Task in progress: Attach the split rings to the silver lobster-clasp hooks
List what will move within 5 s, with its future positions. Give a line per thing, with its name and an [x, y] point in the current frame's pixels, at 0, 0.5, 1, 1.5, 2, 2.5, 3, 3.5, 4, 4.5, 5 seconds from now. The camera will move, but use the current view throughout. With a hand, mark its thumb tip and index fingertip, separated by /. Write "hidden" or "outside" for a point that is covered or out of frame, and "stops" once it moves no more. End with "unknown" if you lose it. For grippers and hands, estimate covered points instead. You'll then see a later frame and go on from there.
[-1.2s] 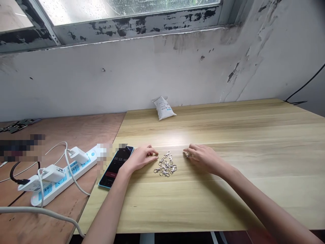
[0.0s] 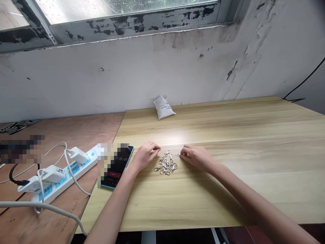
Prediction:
silver lobster-clasp hook: [180, 155] [174, 154] [167, 153] [167, 153] [168, 153] [169, 152] [170, 152] [168, 153] [169, 150] [169, 153] [169, 150]
small silver split ring: [160, 150] [163, 152] [165, 153] [166, 153] [167, 153] [168, 152] [169, 152] [167, 152] [167, 151] [167, 151] [162, 149]
left hand: [159, 150]/[161, 151] [162, 154]/[162, 155] [165, 154]/[165, 155] [166, 151]/[166, 152] [167, 153]/[167, 154] [167, 152]/[168, 156] [168, 153]/[172, 153] [164, 151]/[166, 152] [165, 149]/[168, 150] [166, 152]/[168, 154] [161, 150]/[162, 152]
right hand: [182, 154]/[182, 156] [175, 154]/[176, 155] [168, 153]/[168, 153] [167, 153]/[164, 154] [170, 154]/[169, 159] [170, 153]/[172, 162] [172, 150]/[173, 157] [168, 156]/[169, 158] [170, 151]/[167, 143] [173, 151]/[169, 152] [172, 151]/[167, 152]

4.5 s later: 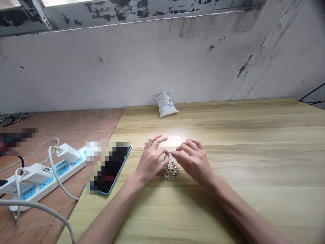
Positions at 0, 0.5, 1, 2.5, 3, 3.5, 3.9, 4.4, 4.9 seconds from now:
silver lobster-clasp hook: [170, 156] [170, 152] [176, 147] [172, 147] stops
small silver split ring: [169, 153] [163, 150] hidden hidden hidden hidden [162, 145] stops
left hand: [167, 154]/[169, 156] [161, 151]/[162, 153] [167, 158]/[167, 157] [166, 154]/[169, 155] [168, 154]/[166, 156] [168, 152]/[170, 155] [168, 155]/[168, 158] [168, 154]/[167, 158] [165, 151]/[167, 154]
right hand: [175, 153]/[170, 154] [174, 153]/[168, 154] [177, 149]/[174, 146] [171, 154]/[171, 157] [172, 154]/[173, 157] [172, 154]/[171, 158] [172, 155]/[170, 159] [173, 154]/[170, 157] [170, 155]/[168, 152]

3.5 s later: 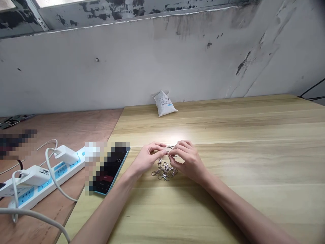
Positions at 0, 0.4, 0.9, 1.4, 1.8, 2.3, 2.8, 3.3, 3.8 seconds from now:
silver lobster-clasp hook: [169, 152] [168, 155] [167, 153] [167, 152] [166, 152] [167, 153] [175, 149] [176, 154] [170, 157]
left hand: [167, 152]/[169, 155] [167, 154]/[167, 157] [166, 153]/[166, 158] [164, 151]/[165, 154] [164, 150]/[165, 152] [165, 151]/[167, 152] [157, 148]/[158, 150] [155, 146]/[153, 150] [157, 148]/[155, 151]
right hand: [171, 154]/[169, 158] [170, 155]/[169, 158] [171, 153]/[169, 157] [169, 155]/[167, 151] [167, 155]/[168, 153] [169, 155]/[168, 157] [177, 149]/[176, 152] [179, 156]/[172, 154] [173, 155]/[172, 157]

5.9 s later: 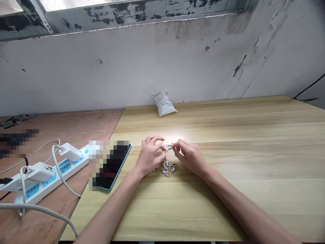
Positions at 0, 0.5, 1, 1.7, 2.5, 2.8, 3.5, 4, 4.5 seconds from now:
right hand: [176, 148]/[173, 150] [169, 153]/[169, 151] [173, 152]/[168, 153] [174, 149]/[172, 150] [168, 155]/[165, 151] [168, 153]/[166, 154] [171, 150]/[172, 155] [172, 155]/[172, 157] [171, 155]/[172, 158]

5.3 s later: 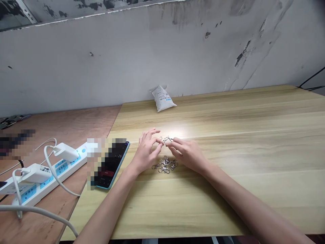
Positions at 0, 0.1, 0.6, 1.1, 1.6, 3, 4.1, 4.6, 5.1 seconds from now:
silver lobster-clasp hook: hidden hidden hidden hidden hidden [167, 154] [169, 148] [168, 150] [166, 144]
left hand: [161, 144]/[162, 146] [161, 144]/[162, 145] [163, 147]/[165, 149] [162, 149]/[164, 151] [157, 145]/[157, 146] [166, 154]/[169, 155] [167, 149]/[169, 150] [166, 149]/[167, 151] [164, 145]/[164, 148]
right hand: [170, 147]/[166, 146] [167, 150]/[166, 144] [171, 146]/[170, 148] [171, 150]/[163, 151] [169, 149]/[167, 151] [173, 145]/[169, 146] [169, 146]/[168, 152] [168, 147]/[167, 153] [169, 146]/[168, 150]

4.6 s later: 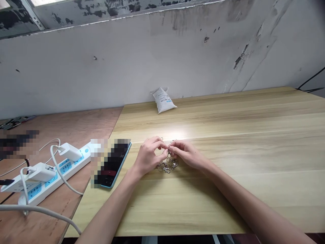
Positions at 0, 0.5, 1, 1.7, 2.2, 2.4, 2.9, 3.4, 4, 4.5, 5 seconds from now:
silver lobster-clasp hook: hidden hidden hidden hidden hidden hidden hidden hidden hidden [174, 159] [170, 149]
left hand: [167, 149]/[168, 151] [165, 145]/[165, 148] [166, 146]/[168, 142] [164, 145]/[166, 145] [164, 144]/[167, 145] [164, 144]/[167, 145] [165, 146]/[167, 147] [162, 148]/[163, 149] [168, 158]/[170, 160] [174, 160]/[175, 162] [170, 148]/[171, 148]
right hand: [169, 147]/[168, 153] [170, 146]/[169, 150] [169, 146]/[171, 152] [173, 146]/[169, 146] [170, 145]/[167, 147] [170, 149]/[167, 153] [174, 145]/[170, 145] [175, 145]/[170, 145] [176, 145]/[171, 143] [177, 146]/[172, 147] [171, 151]/[170, 155]

